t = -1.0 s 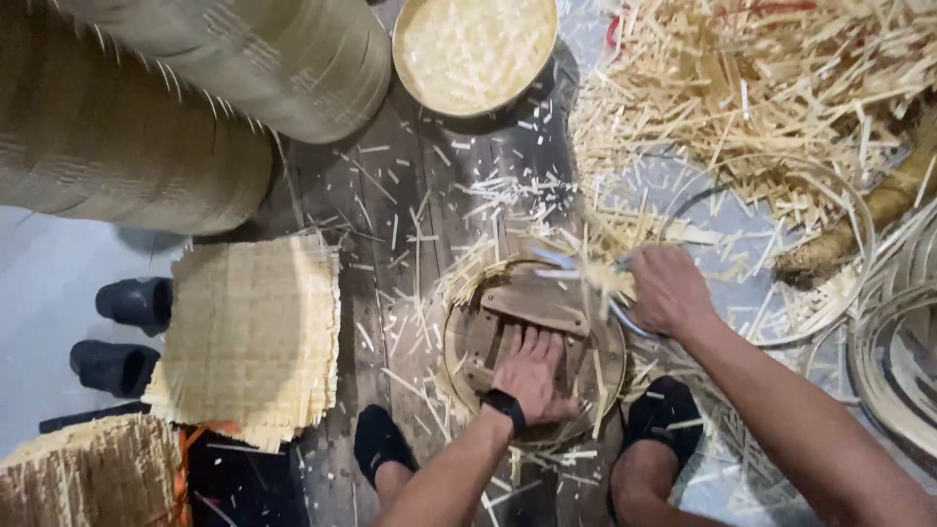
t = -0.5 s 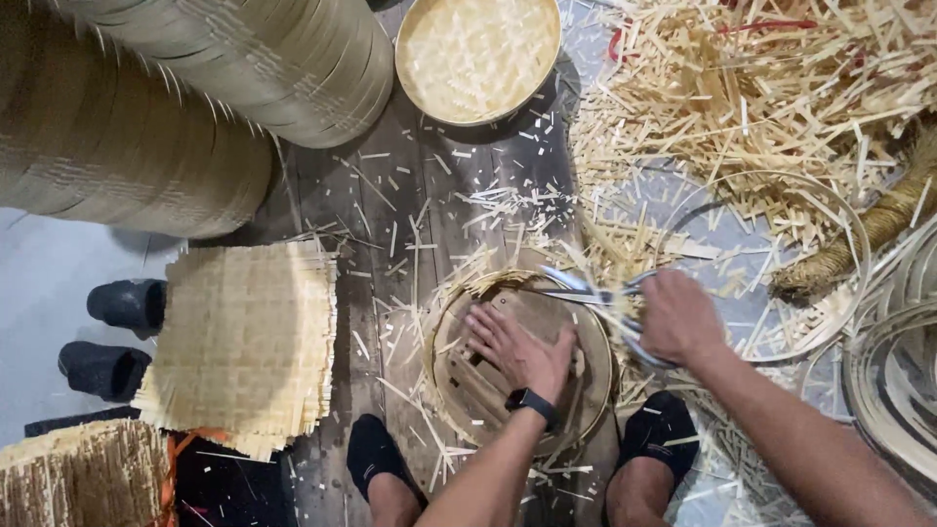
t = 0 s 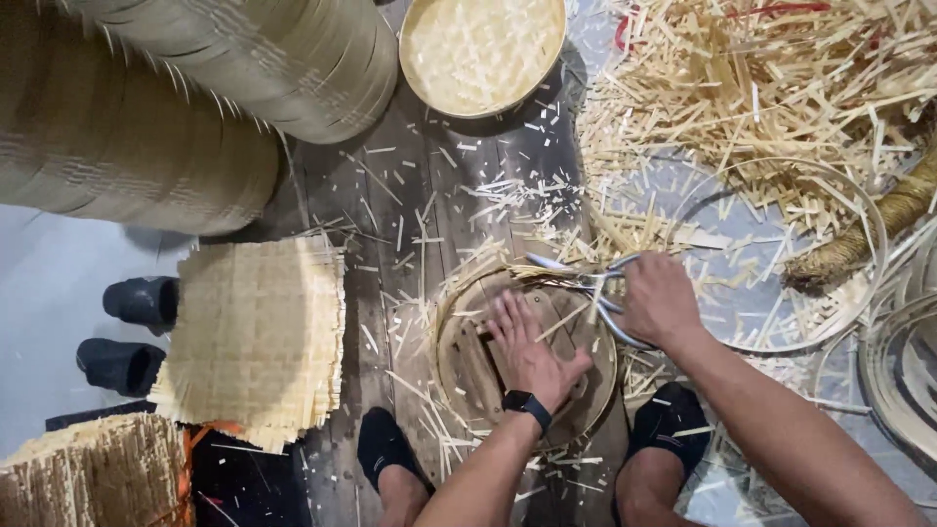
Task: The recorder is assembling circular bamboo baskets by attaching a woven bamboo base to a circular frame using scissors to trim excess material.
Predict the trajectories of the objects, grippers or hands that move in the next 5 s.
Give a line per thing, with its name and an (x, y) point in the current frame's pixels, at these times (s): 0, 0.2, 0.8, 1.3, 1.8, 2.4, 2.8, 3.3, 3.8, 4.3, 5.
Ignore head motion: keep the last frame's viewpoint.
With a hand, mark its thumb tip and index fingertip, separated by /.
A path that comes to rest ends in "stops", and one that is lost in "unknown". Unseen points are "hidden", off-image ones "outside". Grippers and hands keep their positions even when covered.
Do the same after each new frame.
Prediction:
large metal scissors: (594, 284) (630, 297) (601, 286) (584, 283) (590, 277) (631, 285) (621, 285) (618, 281) (758, 275) stops
round wooden mold: (527, 359) (522, 362) (524, 357) (512, 343) (514, 342) (521, 349) (525, 354) (526, 355) (540, 363) (534, 369) (530, 362)
round woven bamboo basket: (527, 362) (522, 365) (525, 360) (513, 346) (516, 345) (523, 352) (526, 356) (527, 358) (539, 367) (533, 373) (531, 366)
left hand: (582, 349)/(515, 290) (578, 362)/(524, 291) (565, 404)/(561, 315) (576, 336)/(513, 311) (583, 368)/(535, 318) (563, 404)/(549, 337) (545, 429)/(552, 357) (530, 433)/(552, 368) (564, 270)/(557, 267) (533, 262)/(525, 267) (438, 349)/(445, 360)
right hand: (614, 301)/(642, 273) (643, 306)/(661, 295) (611, 306)/(645, 282) (610, 300)/(630, 275) (615, 293)/(643, 280) (655, 304)/(670, 287) (646, 305)/(668, 290) (647, 297)/(652, 291) (699, 330)/(725, 309) (612, 349)/(620, 352) (614, 376)/(618, 376)

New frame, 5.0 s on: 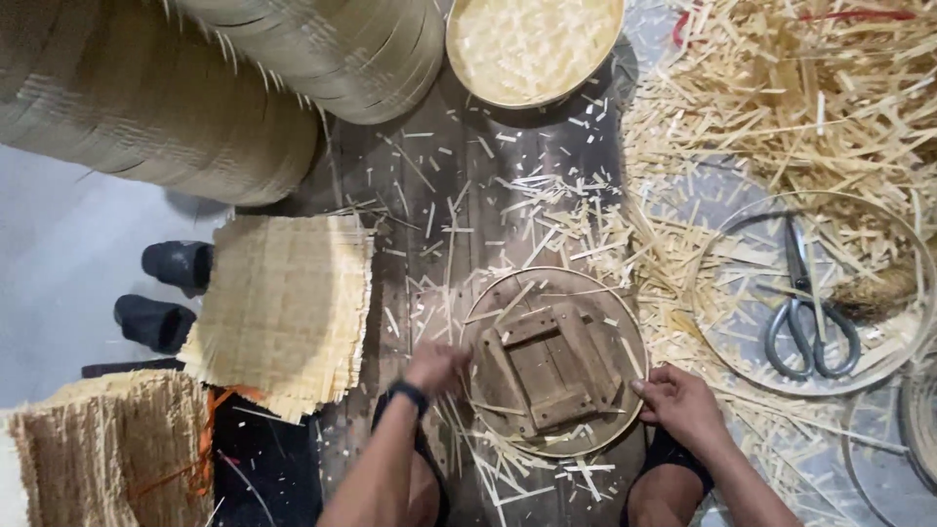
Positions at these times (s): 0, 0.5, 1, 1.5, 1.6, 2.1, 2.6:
round wooden mold: (552, 362) (567, 313) (574, 313) (656, 367) (660, 379) (589, 356) (596, 354)
round woven bamboo basket: (552, 365) (567, 316) (573, 315) (510, 251) (488, 250) (540, 299) (563, 271)
left hand: (460, 338)/(465, 350) (515, 380)/(505, 366) (521, 371)/(507, 373) (436, 272)/(433, 259) (390, 237)/(396, 269) (464, 224)/(447, 230) (543, 386)/(574, 353)
right hand: (637, 385)/(641, 385) (646, 358)/(649, 359) (644, 345)/(664, 324) (736, 334)/(691, 313) (722, 344)/(675, 326) (667, 387)/(638, 386) (682, 391)/(663, 389)

